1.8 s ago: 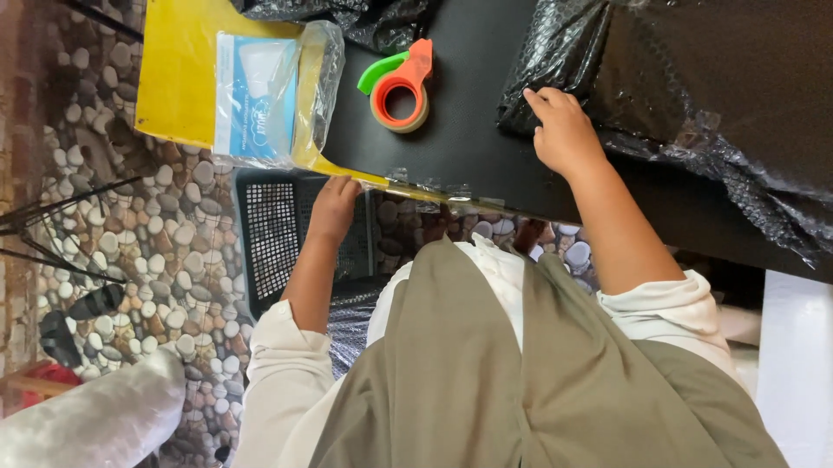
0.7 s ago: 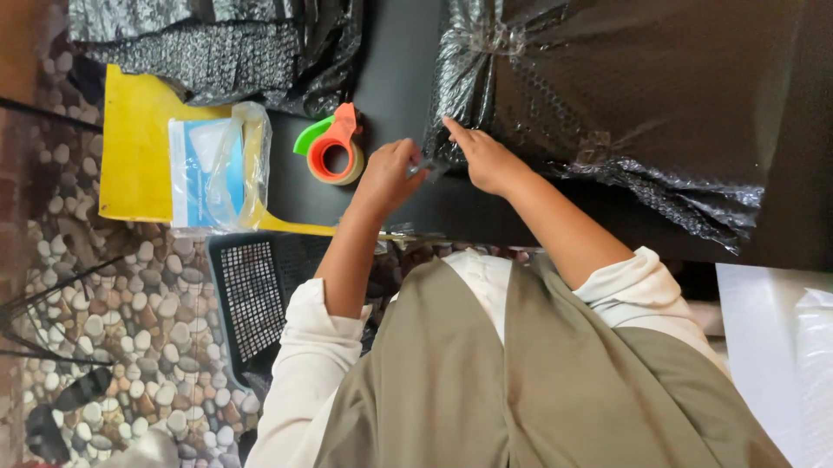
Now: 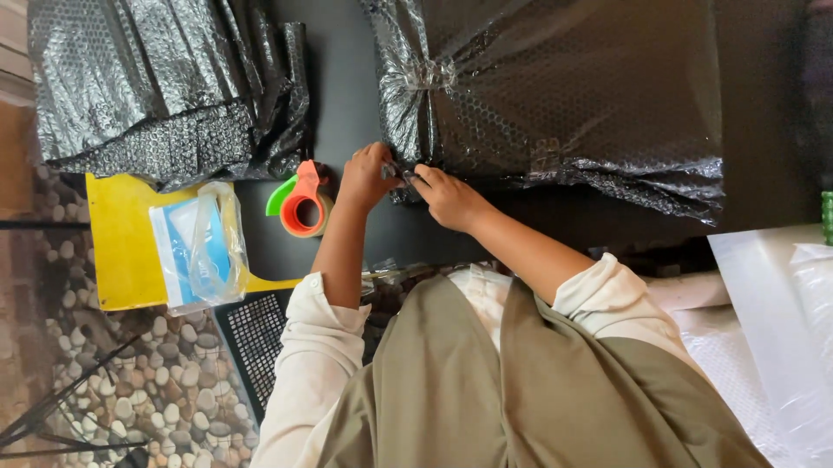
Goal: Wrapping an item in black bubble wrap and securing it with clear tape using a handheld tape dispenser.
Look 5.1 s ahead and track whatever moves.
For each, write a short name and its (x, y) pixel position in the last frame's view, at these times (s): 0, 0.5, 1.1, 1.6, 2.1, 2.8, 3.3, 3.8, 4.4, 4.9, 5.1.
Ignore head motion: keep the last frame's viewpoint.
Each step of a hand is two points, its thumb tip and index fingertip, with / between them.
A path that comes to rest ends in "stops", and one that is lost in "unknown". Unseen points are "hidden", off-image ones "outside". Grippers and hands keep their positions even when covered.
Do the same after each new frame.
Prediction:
black bubble-wrapped package: (549, 75) (549, 75) (549, 75) (519, 70) (516, 64) (521, 60) (524, 49) (542, 54) (540, 82) (546, 96) (547, 103)
left hand: (397, 185)/(387, 161) (408, 171)/(400, 161) (557, 190)/(564, 176) (640, 203)/(660, 191) (665, 196)/(675, 191) (667, 164)/(664, 167) (661, 172)/(697, 159) (659, 188)/(689, 167) (330, 285)/(325, 276) (325, 279)/(327, 262) (324, 292)/(325, 284)
right hand: (435, 193)/(413, 179) (438, 203)/(420, 186) (720, 194)/(762, 181) (692, 206)/(714, 193) (657, 217)/(665, 177) (696, 158)/(713, 160) (696, 142)/(717, 142) (690, 172)/(709, 147) (659, 166)/(678, 154) stops

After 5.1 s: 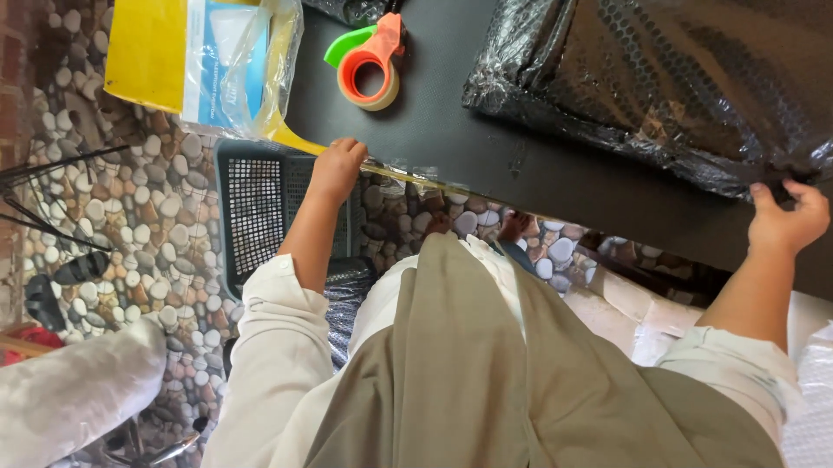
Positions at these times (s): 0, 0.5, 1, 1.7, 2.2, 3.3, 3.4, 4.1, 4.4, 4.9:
black bubble-wrapped package: (677, 65) (667, 74) (685, 74) (759, 16) (759, 8) outside outside outside outside outside
strip of clear tape: (372, 165) (353, 190) (383, 223) (761, 193) (767, 178) outside outside hidden hidden hidden
blue fabric bag handle: hidden hidden hidden hidden hidden hidden hidden outside outside (772, 125)
left hand: (351, 168)/(357, 159) (352, 208)/(348, 207) (384, 224)/(381, 220) (787, 181)/(814, 175) (764, 176)/(815, 155) (783, 174)/(816, 142) (711, 166)/(700, 152) (685, 36)/outside (680, 109)/(714, 22) (665, 190)/(684, 111)
right hand: (758, 180)/(785, 179) (754, 179)/(783, 179) (756, 183)/(783, 178) (801, 191)/outside (797, 197)/outside outside outside (752, 161)/(772, 178) (633, 190)/(643, 160) (762, 112)/(752, 126)

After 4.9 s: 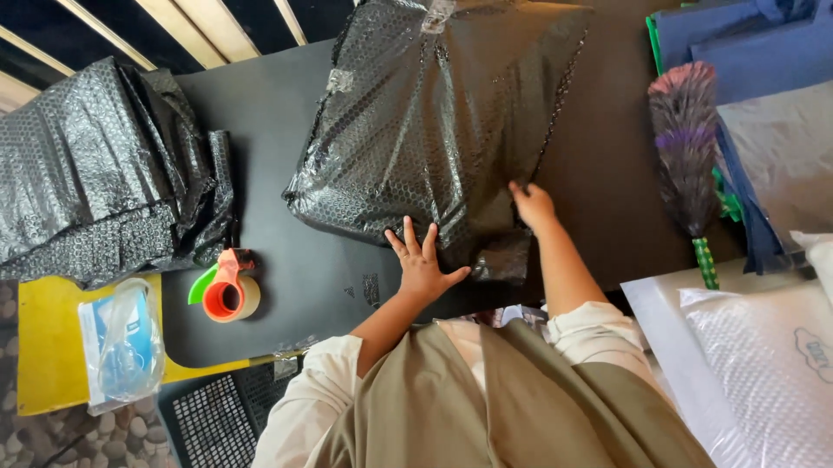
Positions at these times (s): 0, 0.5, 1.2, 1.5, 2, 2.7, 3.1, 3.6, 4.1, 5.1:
black bubble-wrapped package: (436, 124) (434, 137) (431, 143) (432, 147) (436, 139) (441, 140) (442, 142) (439, 145) (437, 148) (439, 139)
blue fabric bag handle: (462, 218) (392, 255) (433, 252) (456, 227) hidden hidden hidden hidden hidden hidden
left hand: (466, 271)/(433, 221) (317, 236)/(314, 179) (396, 210)/(395, 194) (421, 203)/(421, 189) (434, 225)/(439, 217) (449, 239)/(452, 209) (448, 239)/(482, 218) (443, 252)/(477, 242) (456, 244)/(479, 219) (442, 237)/(439, 239)
right hand: (507, 183)/(518, 189) (410, 265)/(408, 263) (462, 281)/(459, 265) (471, 250)/(464, 230) (471, 153)/(488, 145) (530, 220)/(530, 195) (519, 229)/(525, 216) (506, 235)/(508, 227) (497, 233)/(499, 231) (457, 253)/(459, 214)

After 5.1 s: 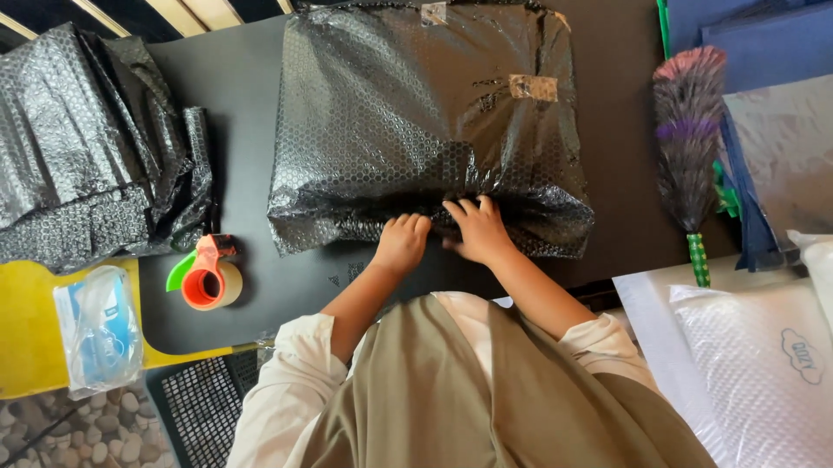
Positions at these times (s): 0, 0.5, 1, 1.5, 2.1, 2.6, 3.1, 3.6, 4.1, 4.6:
strip of clear tape: hidden hidden hidden hidden (308, 341) (308, 341) (315, 335) (366, 278) (438, 172) (430, 170)
left hand: (427, 229)/(424, 231) (425, 192)/(424, 193) (425, 180)/(420, 173) (426, 173)/(417, 171) (274, 242)/(273, 241) (241, 349)/(227, 350) (264, 354)/(265, 354) (327, 307)/(325, 302) (431, 185)/(426, 174) (429, 186)/(420, 169)
right hand: (442, 245)/(445, 204) (467, 216)/(462, 204) (468, 186)/(473, 173) (427, 224)/(425, 183) (431, 220)/(416, 176) (421, 217)/(419, 176) (411, 217)/(410, 182) (445, 199)/(434, 170) (439, 179)/(446, 173) (435, 171)/(440, 164)

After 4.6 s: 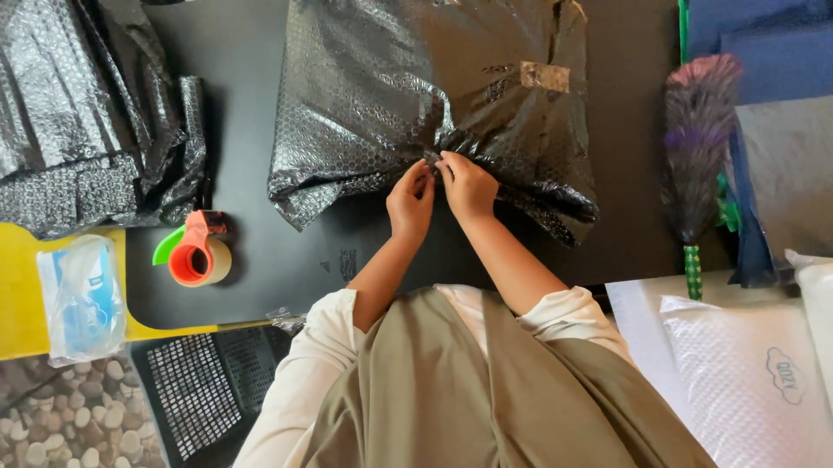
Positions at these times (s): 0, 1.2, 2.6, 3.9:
black bubble-wrapped package: (432, 94) (432, 94) (446, 141) (434, 133)
strip of clear tape: (432, 161) hidden (461, 209) (461, 209)
left hand: (430, 179)/(423, 161) (345, 208)/(330, 186) (348, 284)/(341, 261) (336, 240)/(328, 233)
right hand: (437, 163)/(443, 157) (418, 190)/(420, 150) (372, 277)/(374, 276) (341, 232)/(345, 229)

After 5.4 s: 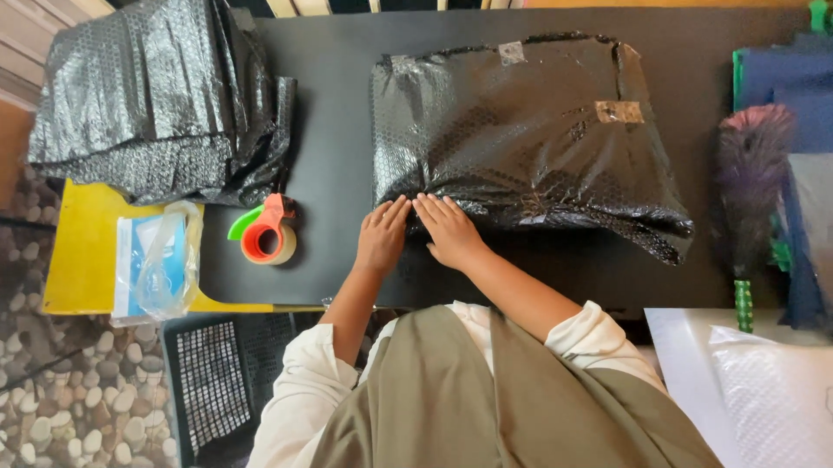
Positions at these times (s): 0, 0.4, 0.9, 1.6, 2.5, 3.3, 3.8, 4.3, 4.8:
strip of clear tape: (329, 305) (329, 305) (338, 309) (332, 327) (299, 339) (322, 254) (405, 222) (406, 206) (395, 206)
strip of clear tape: hidden hidden hidden hidden hidden hidden hidden (423, 230) (423, 249)
left hand: (401, 224)/(409, 201) (306, 279)/(305, 266) (332, 304)/(331, 297) (330, 342)/(329, 338) (284, 341)/(285, 337) (310, 248)/(310, 249) (397, 215)/(392, 209) (390, 193)/(386, 193) (400, 209)/(393, 198)
right hand: (431, 247)/(415, 203) (433, 241)/(416, 203) (431, 241)/(416, 203) (425, 240)/(411, 205) (429, 241)/(413, 207) (419, 247)/(409, 205) (427, 245)/(421, 243) (436, 248)/(434, 249) (443, 252)/(444, 253)

